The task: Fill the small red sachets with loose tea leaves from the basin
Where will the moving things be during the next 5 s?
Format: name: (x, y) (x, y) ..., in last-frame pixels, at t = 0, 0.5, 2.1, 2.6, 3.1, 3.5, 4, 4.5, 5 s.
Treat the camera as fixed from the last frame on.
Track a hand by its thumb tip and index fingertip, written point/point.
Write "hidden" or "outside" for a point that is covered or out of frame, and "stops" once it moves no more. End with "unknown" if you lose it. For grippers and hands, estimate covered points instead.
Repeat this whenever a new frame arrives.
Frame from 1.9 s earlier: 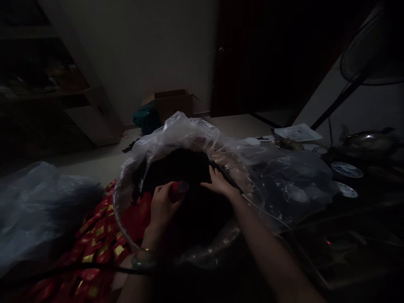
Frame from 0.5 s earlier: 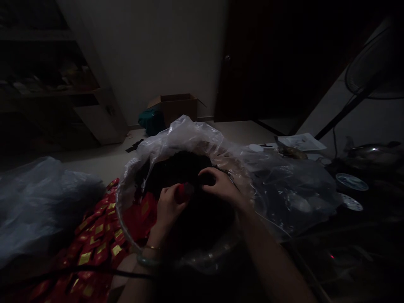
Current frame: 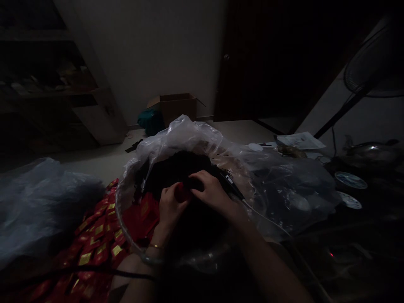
small red sachet with gold label: (181, 192) (182, 193) (179, 197) (183, 196) (188, 197) (187, 196) (186, 196) (187, 196) (191, 203)
right hand: (194, 190)/(186, 179) (190, 192)/(186, 187) (186, 194)/(181, 196) (191, 196)/(186, 190) (197, 190)/(193, 189) (195, 189)/(190, 180) (188, 202)/(185, 196) (194, 202)/(192, 198) (194, 202)/(195, 199)

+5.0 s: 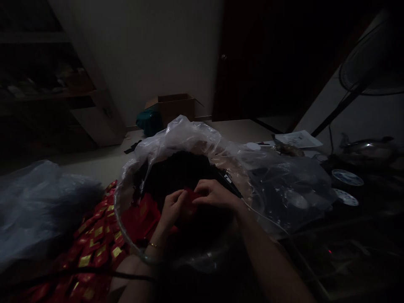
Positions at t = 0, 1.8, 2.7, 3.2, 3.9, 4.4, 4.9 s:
small red sachet with gold label: (189, 203) (181, 202) (187, 211) stops
black corded handheld heat sealer: (229, 182) hidden (201, 190) (204, 187) (201, 187) (217, 182) (223, 191)

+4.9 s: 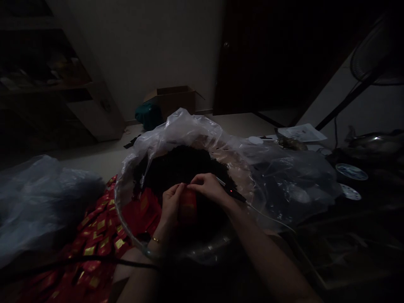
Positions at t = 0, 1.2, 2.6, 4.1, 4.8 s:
small red sachet with gold label: (187, 205) (200, 194) hidden hidden hidden
small red sachet with gold label: hidden hidden (152, 207) hidden (164, 196)
left hand: (186, 184)/(187, 188) (177, 186)/(182, 187) (151, 201)/(148, 198) unknown
right hand: (187, 186)/(188, 185) (202, 176)/(205, 176) (182, 199)/(178, 194) (182, 202)/(177, 198) (187, 179)/(184, 176)

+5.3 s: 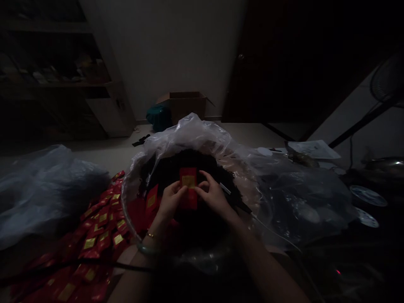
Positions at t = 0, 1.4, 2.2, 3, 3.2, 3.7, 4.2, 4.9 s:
small red sachet with gold label: (188, 188) (193, 194) (196, 196) (198, 192) (195, 192) (183, 188) stops
left hand: (190, 187)/(189, 182) (192, 188)/(195, 198) (189, 189)/(193, 191) (192, 196)/(194, 184) (192, 198)/(194, 184) (185, 193)/(183, 182) stops
right hand: (193, 190)/(195, 174) (201, 192)/(196, 191) (191, 198)/(192, 206) (201, 178)/(189, 192) unknown

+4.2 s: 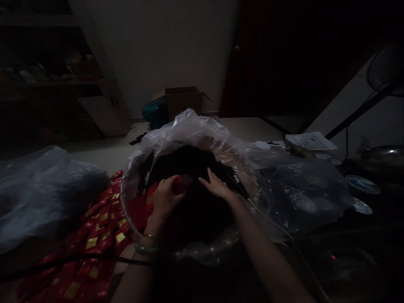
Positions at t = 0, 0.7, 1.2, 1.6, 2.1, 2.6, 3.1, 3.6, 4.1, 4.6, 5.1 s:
small red sachet with gold label: (180, 185) (181, 184) (182, 185) (183, 186) (186, 186) (185, 186) (188, 187) (182, 186) (187, 185) (195, 188) (192, 188)
left hand: (182, 189)/(179, 177) (184, 191)/(180, 178) (184, 191)/(181, 178) (184, 191)/(182, 178) (187, 192)/(185, 179) (187, 191)/(184, 178) (189, 192)/(186, 178) (190, 187)/(178, 179) (192, 189)/(187, 179) (198, 202)/(199, 191) (199, 199)/(191, 176)
right hand: (199, 180)/(208, 169) (201, 204)/(193, 183) (207, 206)/(194, 187) (208, 189)/(201, 183) (199, 183)/(191, 173) (197, 183)/(189, 176) (197, 181)/(190, 173) (185, 198)/(183, 178) (196, 182)/(192, 182) (199, 178)/(201, 181) (193, 182)/(196, 187)

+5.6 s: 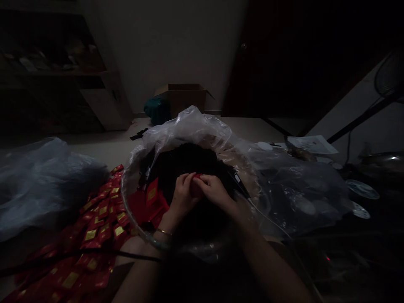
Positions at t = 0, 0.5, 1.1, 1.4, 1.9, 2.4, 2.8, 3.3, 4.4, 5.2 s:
small red sachet with gold label: (196, 186) (191, 184) (186, 185) (184, 186) (185, 184) (185, 186) (182, 183) (184, 187) (192, 195) (193, 194)
left hand: (197, 190)/(195, 174) (191, 191)/(191, 177) (187, 188)/(189, 169) (187, 190)/(186, 174) (187, 189)/(184, 176) (187, 189)/(186, 177) (187, 186)/(181, 173) (188, 188)/(184, 180) (190, 183)/(189, 179) (204, 193)/(199, 187)
right hand: (193, 179)/(196, 189) (196, 176)/(189, 187) (200, 197)/(194, 183) (203, 188)/(198, 183) (194, 180)/(192, 167) (192, 180)/(186, 178) (204, 170)/(199, 163) (190, 182)/(188, 182) (196, 177)/(198, 179) (193, 179)/(193, 180)

